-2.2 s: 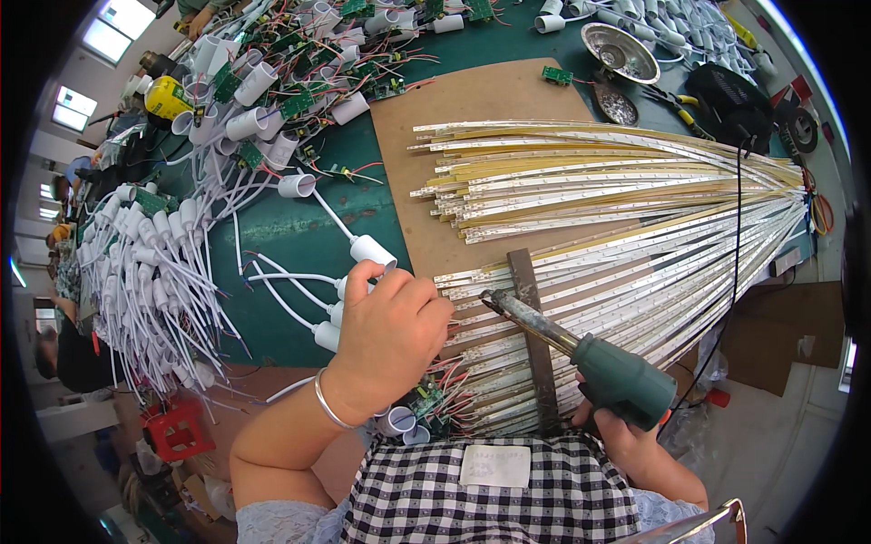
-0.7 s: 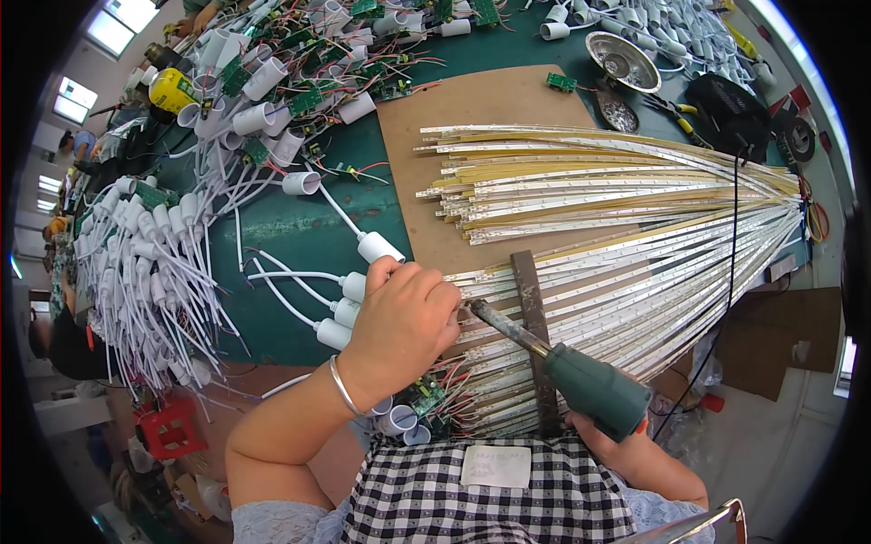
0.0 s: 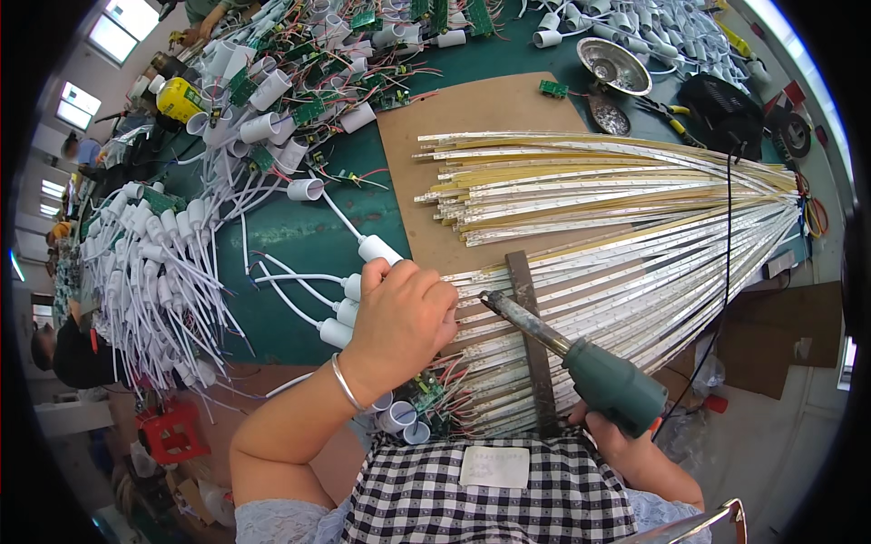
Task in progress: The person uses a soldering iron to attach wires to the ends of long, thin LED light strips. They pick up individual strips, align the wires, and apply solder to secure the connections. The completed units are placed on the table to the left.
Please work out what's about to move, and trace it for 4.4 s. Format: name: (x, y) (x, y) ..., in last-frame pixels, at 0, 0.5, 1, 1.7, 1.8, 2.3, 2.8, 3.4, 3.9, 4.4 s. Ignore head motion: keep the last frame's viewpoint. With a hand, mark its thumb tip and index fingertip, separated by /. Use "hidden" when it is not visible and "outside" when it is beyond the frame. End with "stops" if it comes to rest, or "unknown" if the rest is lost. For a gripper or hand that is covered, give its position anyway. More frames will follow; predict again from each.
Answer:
green soldering gun: (596, 374) (605, 370) (623, 361) (631, 352) (637, 345) (637, 338) (619, 352) (591, 364) (580, 362) (577, 362)
white end cap with cable and circuit board: (380, 252) (378, 253) (373, 277) (362, 359) (341, 332) stops
white end cap with cable and circuit board: (305, 189) (305, 189) (305, 189) (305, 189) (305, 189) (296, 191) (355, 264) (360, 259) stops
left hand: (444, 314)/(445, 311) (443, 308)/(440, 299) (383, 276)/(381, 252) (361, 354)/(359, 335) (349, 316)/(346, 297) (374, 174)/(367, 169) (437, 311)/(434, 308) stops
right hand: (591, 417)/(582, 380) (592, 412)/(589, 380) (610, 409)/(609, 362) (621, 397)/(610, 358) (624, 391)/(613, 349) (625, 387)/(619, 338) (606, 400)/(605, 349) (573, 412)/(571, 385) (564, 414)/(565, 382) (564, 413)/(564, 379)

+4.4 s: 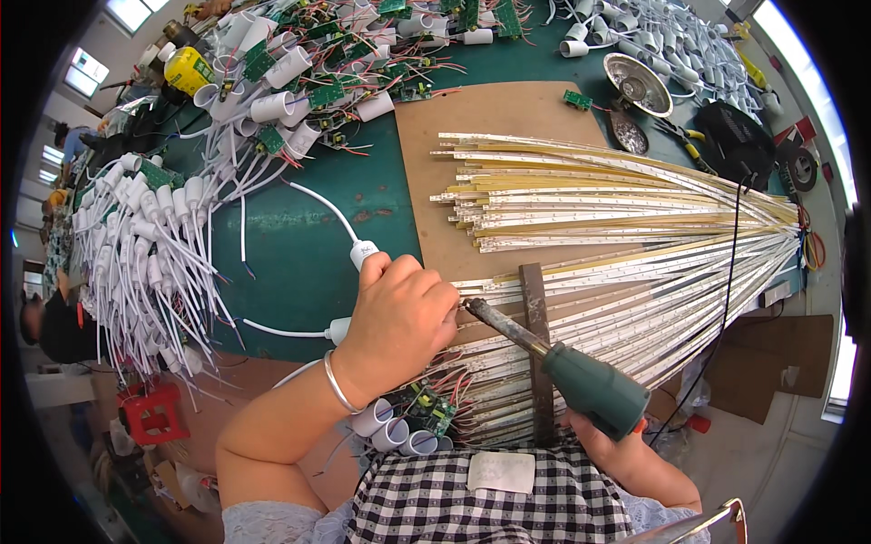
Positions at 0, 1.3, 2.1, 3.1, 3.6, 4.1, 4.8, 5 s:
green soldering gun: (577, 377) (594, 375) (599, 376) (604, 372) (586, 377) stops
right hand: (561, 426)/(563, 393) (566, 425)/(567, 397) (583, 423)/(580, 379) (588, 418)/(586, 373) (570, 424)/(568, 399) (567, 428)/(564, 402) (564, 428)/(563, 399) (569, 425)/(569, 397)

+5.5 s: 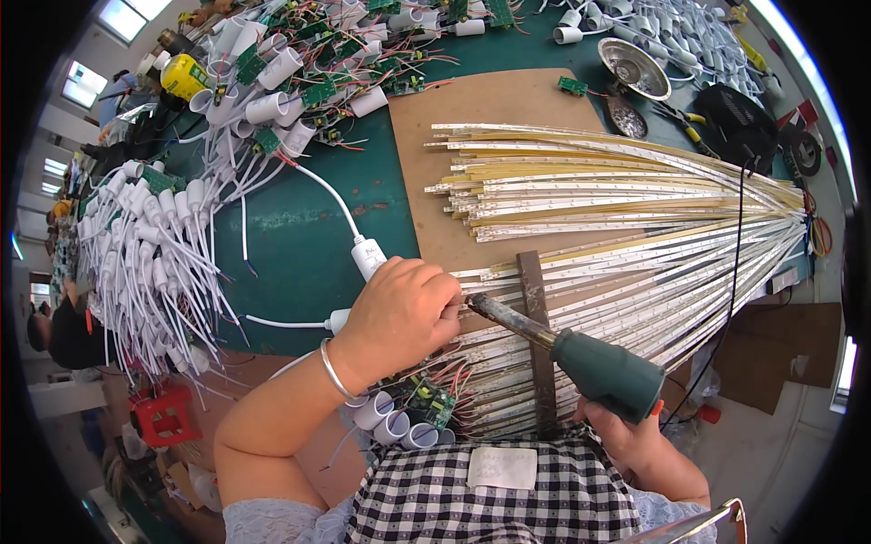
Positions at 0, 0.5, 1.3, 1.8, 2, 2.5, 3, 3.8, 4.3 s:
green soldering gun: (591, 363) (599, 359) (655, 349) (663, 354) (662, 348) (652, 340) (645, 339) (669, 326) (673, 287)
white end cap with cable and circuit board: (369, 258) (371, 258) (368, 258) (365, 252) (367, 255) (372, 261) (350, 323) (352, 341) (352, 352)
left hand: (446, 309)/(445, 305) (447, 309)/(445, 306) (447, 304)/(443, 301) (446, 300)/(441, 300) (421, 280)/(415, 275) (340, 264)/(381, 236) (327, 325)/(349, 300) (430, 350)/(429, 308) (443, 362)/(449, 340)
right hand: (580, 413)/(576, 383) (591, 404)/(591, 358) (643, 401)/(637, 349) (650, 404)/(647, 352) (646, 401)/(647, 347) (640, 390)/(635, 341) (633, 388)/(632, 331) (658, 375)/(650, 322) (673, 326)/(654, 285)

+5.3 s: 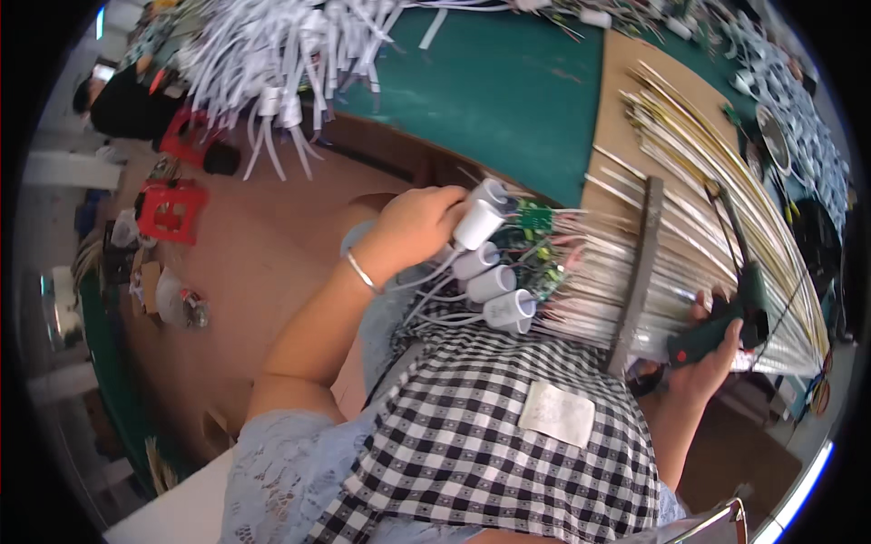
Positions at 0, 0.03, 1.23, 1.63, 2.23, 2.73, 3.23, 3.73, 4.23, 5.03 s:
green soldering gun: (746, 292) (748, 298) (742, 329) (743, 330) (747, 334) (694, 206) (649, 182) (655, 178) (701, 321) (654, 343)
white end cap with cable and circuit board: hidden hidden hidden outside outside (576, 133) (570, 135) (565, 138) (528, 107) (524, 112)
left hand: (463, 197)/(464, 191) (461, 195)/(459, 185) outside outside (603, 30)/(614, 22) (610, 203)/(603, 202) (612, 222)/(606, 216) (594, 224)/(607, 213) (553, 188)/(570, 183) (549, 196)/(569, 189)
right hand: (736, 318)/(727, 290) (736, 321)/(727, 293) (731, 350)/(724, 321) (730, 353)/(724, 322) (733, 357)/(729, 325) (640, 250)/(654, 227) (618, 230)/(634, 204) (621, 227)/(628, 208) (663, 344)/(674, 299) (620, 374)/(636, 333)

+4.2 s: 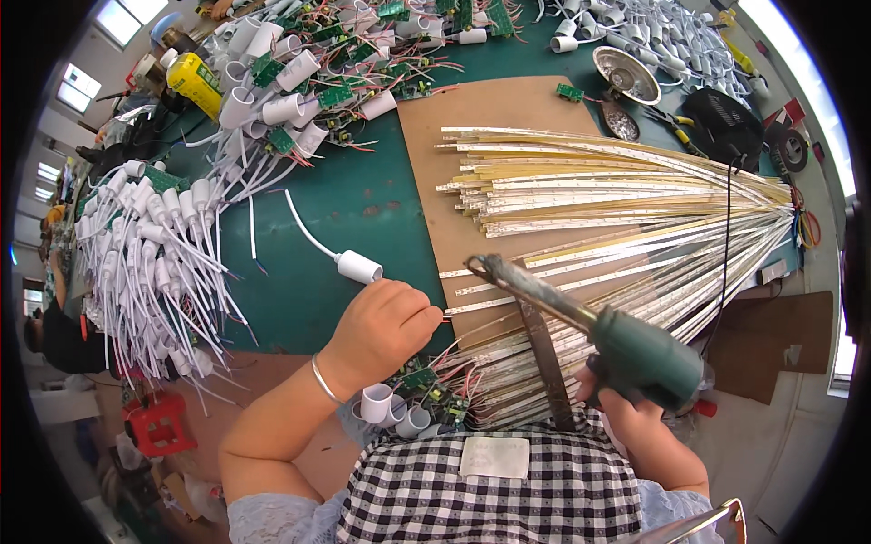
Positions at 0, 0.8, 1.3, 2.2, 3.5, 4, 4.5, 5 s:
green soldering gun: (627, 347) (595, 382) (583, 375) (589, 371) (595, 372) (594, 371) (589, 374) (573, 371)
right hand: (598, 391)/(589, 346) (577, 424)/(572, 386) (571, 420)/(564, 391) (582, 406)/(575, 371) (582, 414)/(579, 387) (581, 413)/(578, 386) (576, 414)/(572, 389) (566, 418)/(562, 394)

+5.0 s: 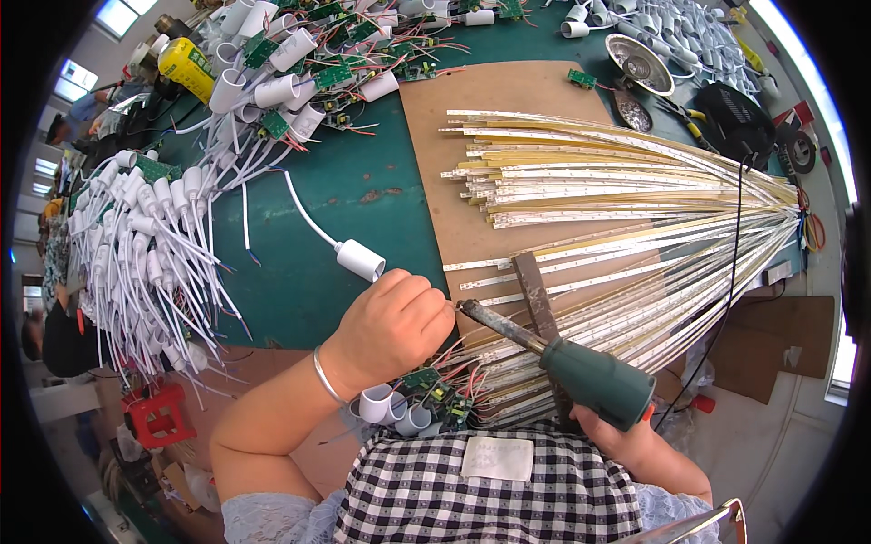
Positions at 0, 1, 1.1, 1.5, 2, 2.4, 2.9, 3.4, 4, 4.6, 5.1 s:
green soldering gun: (578, 370) (595, 365) (595, 365) (597, 367) (594, 368) (581, 377) (576, 379) (604, 369) (615, 359) (640, 346) (651, 333)
white end cap with cable and circuit board: (361, 260) (359, 260) (358, 260) (356, 261) (359, 259) (361, 259) (362, 259) (361, 259) (359, 258) (367, 318) (362, 361)
left hand: (435, 321)/(441, 312) (432, 321)/(443, 308) (432, 320)/(444, 307) (430, 319)/(443, 305) (435, 320)/(435, 314) (434, 321)/(435, 316) (433, 323)/(430, 319) (435, 321)/(436, 315) (431, 318)/(434, 314) (393, 334)/(378, 309) (290, 151)/(302, 135)
right hand: (569, 418)/(567, 393) (576, 411)/(579, 386) (576, 412)/(578, 386) (577, 412)/(578, 387) (575, 416)/(575, 391) (570, 423)/(567, 392) (570, 423)/(569, 389) (590, 409)/(586, 364) (595, 408)/(596, 355) (618, 395)/(619, 345) (627, 381)/(624, 338)

